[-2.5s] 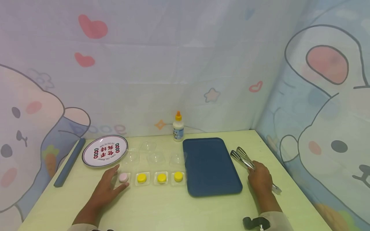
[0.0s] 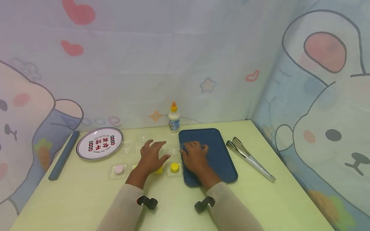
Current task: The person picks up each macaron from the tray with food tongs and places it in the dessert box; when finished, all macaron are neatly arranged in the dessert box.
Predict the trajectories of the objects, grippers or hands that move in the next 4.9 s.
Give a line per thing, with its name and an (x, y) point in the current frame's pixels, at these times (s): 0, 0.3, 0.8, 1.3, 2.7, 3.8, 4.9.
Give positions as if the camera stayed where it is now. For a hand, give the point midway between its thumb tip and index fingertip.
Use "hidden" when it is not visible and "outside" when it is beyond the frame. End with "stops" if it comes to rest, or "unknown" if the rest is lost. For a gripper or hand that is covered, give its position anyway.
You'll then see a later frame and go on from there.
clear plastic dome lid: (173, 150) (173, 150) (173, 150) (173, 150) (174, 151) (175, 159) (175, 164)
left hand: (168, 146) (169, 147) (169, 148) (170, 147) (167, 148) (168, 159) (170, 162)
right hand: (181, 145) (179, 145) (178, 146) (177, 147) (181, 148) (181, 156) (179, 161)

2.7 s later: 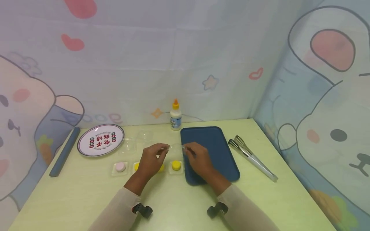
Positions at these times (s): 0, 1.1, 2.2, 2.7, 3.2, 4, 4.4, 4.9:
clear plastic dome lid: (176, 150) (177, 157) (176, 163) (176, 164) stops
left hand: (169, 147) (170, 157) (171, 160) (171, 161) (172, 163) (171, 163) (170, 164) (162, 154)
right hand: (183, 147) (183, 154) (181, 159) (181, 161) (181, 162) (181, 162) (181, 162) (179, 157)

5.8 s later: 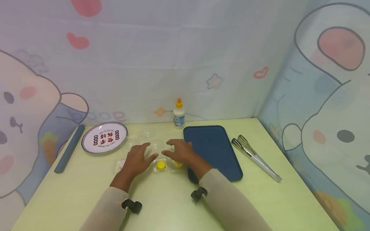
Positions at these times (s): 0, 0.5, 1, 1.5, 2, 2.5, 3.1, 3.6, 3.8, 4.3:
clear plastic dome lid: (154, 146) (155, 146) (157, 147) (161, 147) (159, 151) (160, 155) (161, 158) (161, 161) stops
left hand: (154, 147) (154, 145) (152, 145) (152, 143) (154, 145) (156, 150) (157, 155) (157, 159) stops
right hand: (164, 145) (161, 144) (164, 144) (169, 144) (167, 146) (166, 151) (166, 154) (165, 158) stops

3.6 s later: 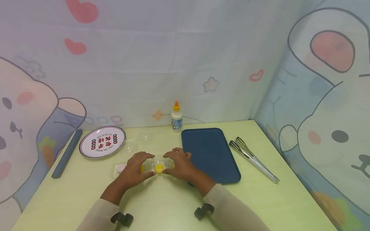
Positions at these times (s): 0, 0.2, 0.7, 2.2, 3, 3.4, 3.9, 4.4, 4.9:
clear plastic dome lid: (129, 146) (129, 146) (129, 146) (129, 146) (129, 146) (129, 146) (129, 146) (129, 150) (136, 150)
left hand: (155, 162) (155, 162) (156, 163) (154, 165) (152, 159) (137, 150) (129, 151) (130, 152) (135, 150)

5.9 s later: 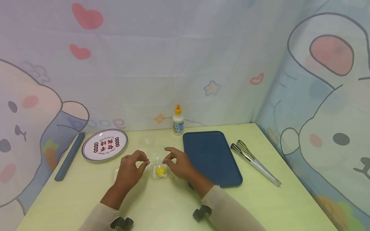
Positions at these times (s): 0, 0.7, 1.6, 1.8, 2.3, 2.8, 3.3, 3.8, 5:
clear plastic dome lid: (156, 159) (149, 159) (141, 167) (140, 168) stops
left hand: (149, 157) (144, 154) (139, 165) (139, 166) (139, 168) (139, 167) (140, 167) (139, 168) (139, 163)
right hand: (164, 151) (156, 154) (146, 162) (146, 163) (146, 166) (146, 165) (147, 165) (147, 165) (151, 143)

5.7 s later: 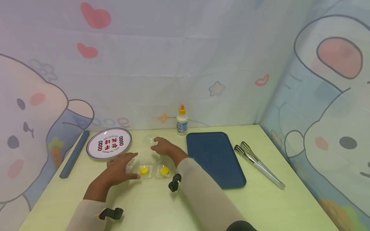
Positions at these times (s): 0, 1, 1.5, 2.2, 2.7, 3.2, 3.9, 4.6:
clear plastic dome lid: (150, 141) (150, 144) (141, 149) (140, 153) (138, 156) (134, 159) (125, 167) (125, 169)
left hand: (141, 162) (141, 160) (134, 148) (134, 152) (133, 156) (131, 159) (124, 165) (123, 169)
right hand: (153, 141) (156, 142) (153, 150) (150, 155) (147, 154) (141, 154) (132, 163) (133, 166)

